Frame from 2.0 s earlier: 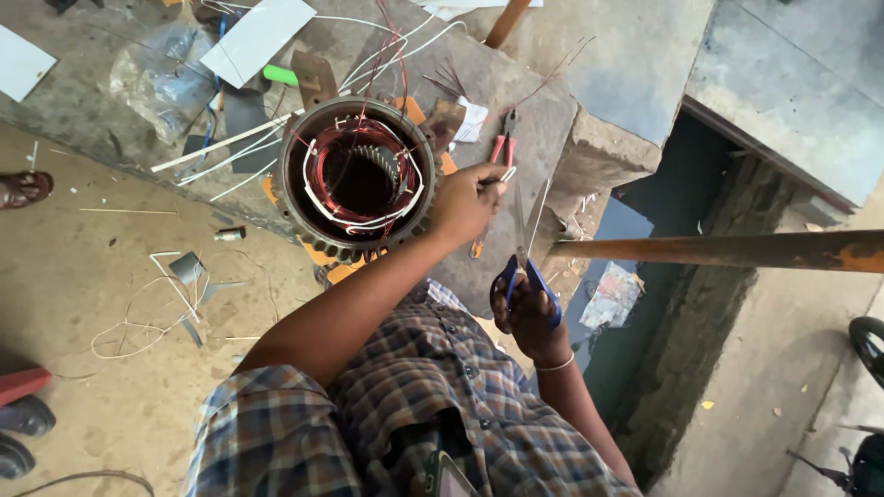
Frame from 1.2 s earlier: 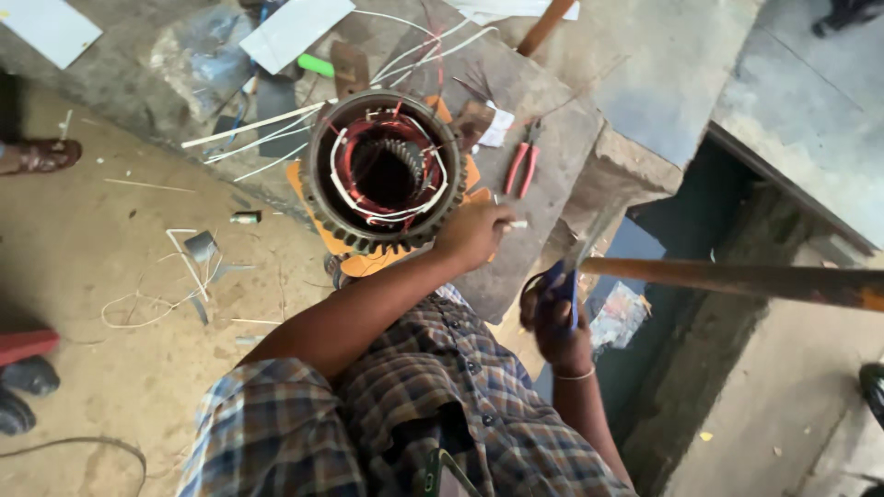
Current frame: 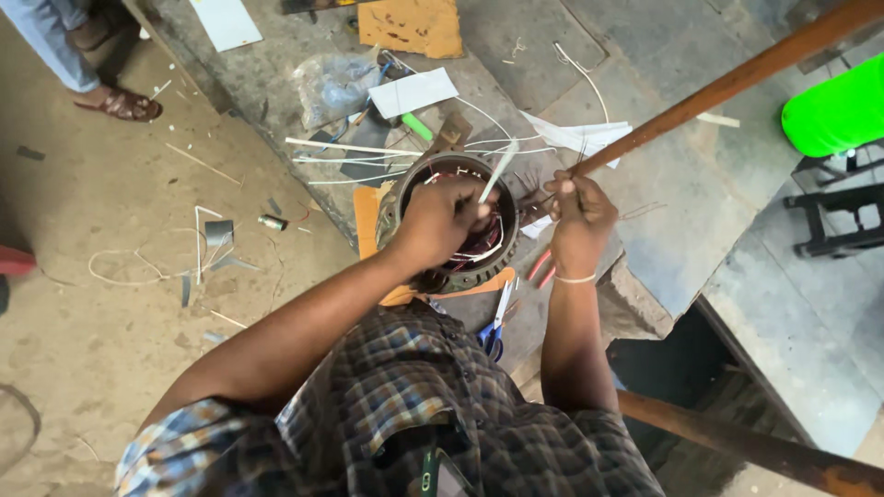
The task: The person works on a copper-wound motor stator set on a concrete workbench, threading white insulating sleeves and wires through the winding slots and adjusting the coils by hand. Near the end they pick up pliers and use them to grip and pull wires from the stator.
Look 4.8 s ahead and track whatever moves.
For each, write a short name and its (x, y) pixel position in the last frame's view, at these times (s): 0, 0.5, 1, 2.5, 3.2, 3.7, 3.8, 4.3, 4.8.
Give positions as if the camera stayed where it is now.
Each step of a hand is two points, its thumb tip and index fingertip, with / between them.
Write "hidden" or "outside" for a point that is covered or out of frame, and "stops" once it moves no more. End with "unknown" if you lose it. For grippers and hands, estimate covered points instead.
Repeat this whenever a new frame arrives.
bunch of short white insulating sleeves: (495, 174) (555, 129) (568, 167) (495, 104) (513, 108) (492, 106) (492, 107) (490, 111) (535, 139)
left hand: (487, 209)/(491, 202) (539, 167)/(533, 161) (517, 171)/(531, 164) (516, 144)/(519, 138) (520, 156)/(518, 156) (510, 151)/(518, 155) (512, 151)/(517, 158) (511, 153)/(513, 164) (526, 176)/(527, 169)
right hand: (566, 182)/(561, 176) (549, 178)/(548, 172) (531, 187)/(524, 179) (528, 169)/(532, 165) (532, 171)/(530, 165) (528, 173)/(531, 168) (527, 175)/(530, 170) (521, 173)/(526, 167) (539, 181)/(532, 181)

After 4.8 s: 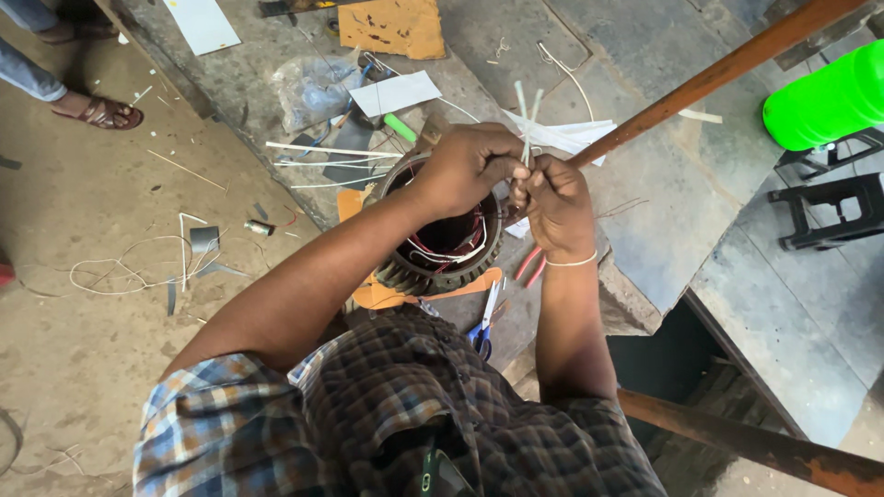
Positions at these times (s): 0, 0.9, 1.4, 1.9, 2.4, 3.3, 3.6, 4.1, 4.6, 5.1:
bunch of short white insulating sleeves: (528, 131) (530, 118) (524, 132) (516, 145) (518, 154) (519, 149) (516, 154) (521, 148) (534, 154) (525, 153)
left hand: (520, 168)/(520, 161) (529, 166)/(529, 164) (530, 175)/(528, 174) (523, 176)/(524, 174) (521, 169)/(522, 171) (518, 174)/(512, 178) (512, 178)/(514, 177) stops
right hand: (533, 172)/(526, 172) (536, 175)/(543, 173) (530, 186)/(527, 186) (523, 192)/(518, 198) (515, 201)/(506, 206) (512, 200)/(504, 195) (508, 201)/(500, 198) stops

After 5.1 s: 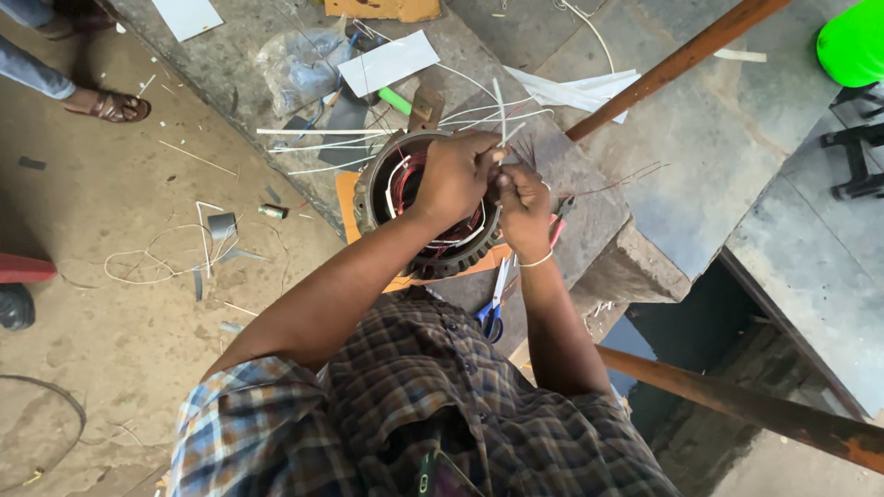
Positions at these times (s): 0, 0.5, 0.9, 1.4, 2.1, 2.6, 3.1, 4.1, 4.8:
bunch of short white insulating sleeves: (503, 127) (497, 112) (489, 115) (499, 117) (498, 146) (555, 128) (529, 93) (557, 116) (554, 110)
left hand: (498, 149)/(497, 151) (496, 143)/(493, 149) (497, 142)/(500, 141) (504, 140)/(507, 141) (503, 152)/(501, 157) (547, 127)/(546, 123) (527, 100)/(529, 92) (542, 118)/(549, 108) (539, 114)/(547, 102)
right hand: (501, 181)/(491, 178) (504, 184)/(492, 172) (502, 173)/(496, 174) (499, 180)/(492, 183) (493, 189)/(487, 186) (532, 175)/(520, 172) (487, 182)/(489, 179) (479, 184)/(474, 159) (482, 181)/(477, 158)

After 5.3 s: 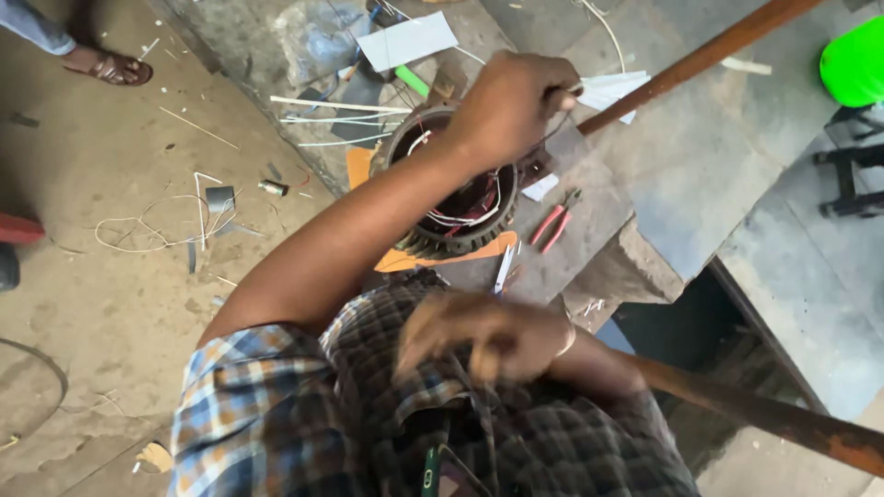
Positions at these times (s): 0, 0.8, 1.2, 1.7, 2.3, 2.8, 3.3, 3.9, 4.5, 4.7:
bunch of short white insulating sleeves: (572, 91) (157, 128) (113, 250) (168, 291) (123, 230) (165, 96) (188, 20) (172, 36) (178, 39) (187, 37)
smartphone in a green case: (447, 474) (358, 256) (299, 160) outside outside (234, 401) stops
left hand: (571, 95)/(575, 86) (169, 174)/(135, 119) outside/(75, 302) outside/(86, 319) outside/(95, 252) (166, 147)/(158, 111) (231, 70)/(232, 53) (217, 64)/(218, 52) (227, 73)/(228, 60) (238, 78)/(239, 66)
right hand: (496, 367)/(430, 360) (399, 216)/(291, 221) (330, 127)/(229, 115) outside (217, 248)/(227, 225) (356, 110)/(348, 99) (261, 81)/(259, 72) (265, 86)/(262, 83) (264, 90)/(262, 86) (265, 92)/(261, 90)

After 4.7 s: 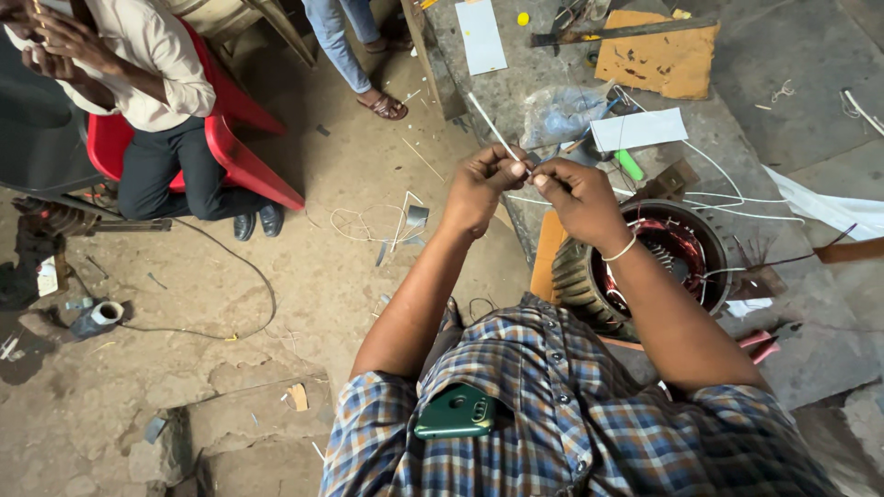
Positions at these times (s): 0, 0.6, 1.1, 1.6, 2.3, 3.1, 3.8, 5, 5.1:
bunch of short white insulating sleeves: (497, 133) (569, 166) (611, 175) (587, 178) (610, 240) (597, 238) (598, 238) (568, 281) (564, 280)
left hand: (519, 165)/(522, 157) (576, 213)/(578, 207) (601, 220)/(600, 216) (600, 207)/(605, 206) (610, 258)/(614, 252) (601, 258)/(603, 254) (603, 246)/(613, 229) (568, 268)/(584, 280) (565, 268)/(580, 279)
right hand: (536, 180)/(532, 178) (580, 245)/(582, 237) (590, 269)/(595, 266) (597, 253)/(594, 242) (664, 361)/(666, 343) (709, 418)/(717, 415) (797, 386)/(804, 387) (565, 342)/(574, 336) (560, 345)/(569, 340)

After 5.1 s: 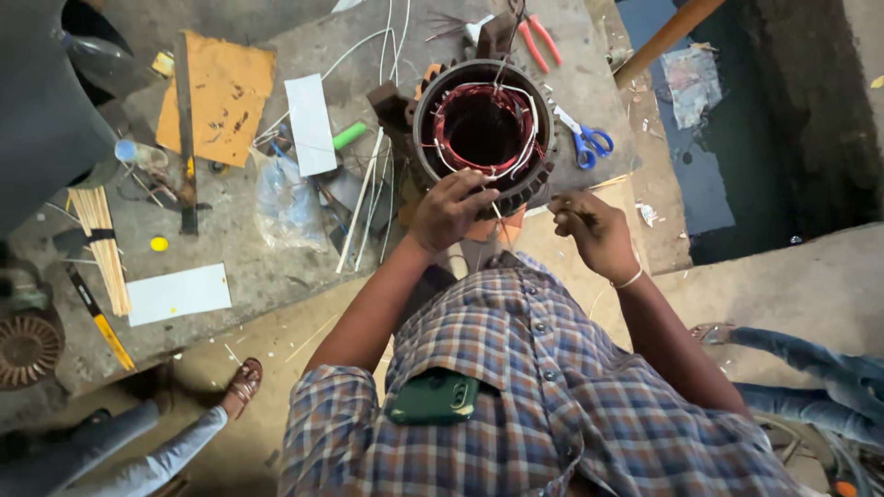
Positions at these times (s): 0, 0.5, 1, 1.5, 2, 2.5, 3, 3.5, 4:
bunch of short white insulating sleeves: (495, 207) (485, 232) (466, 235) (450, 244) stops
left hand: (479, 205)/(495, 191) (475, 230)/(487, 220) (460, 234)/(469, 222) (457, 234)/(463, 225) (454, 233)/(461, 227) (445, 230)/(458, 226) (442, 219)/(456, 222) (447, 227)/(455, 223) (449, 232)/(454, 227)
right hand: (562, 213)/(556, 204) (513, 259)/(518, 240) (467, 266)/(465, 244) (448, 269)/(447, 255) (448, 270)/(452, 253) (436, 283)/(436, 261) (435, 269)/(432, 247) (437, 257)/(453, 242) (436, 269)/(433, 252)

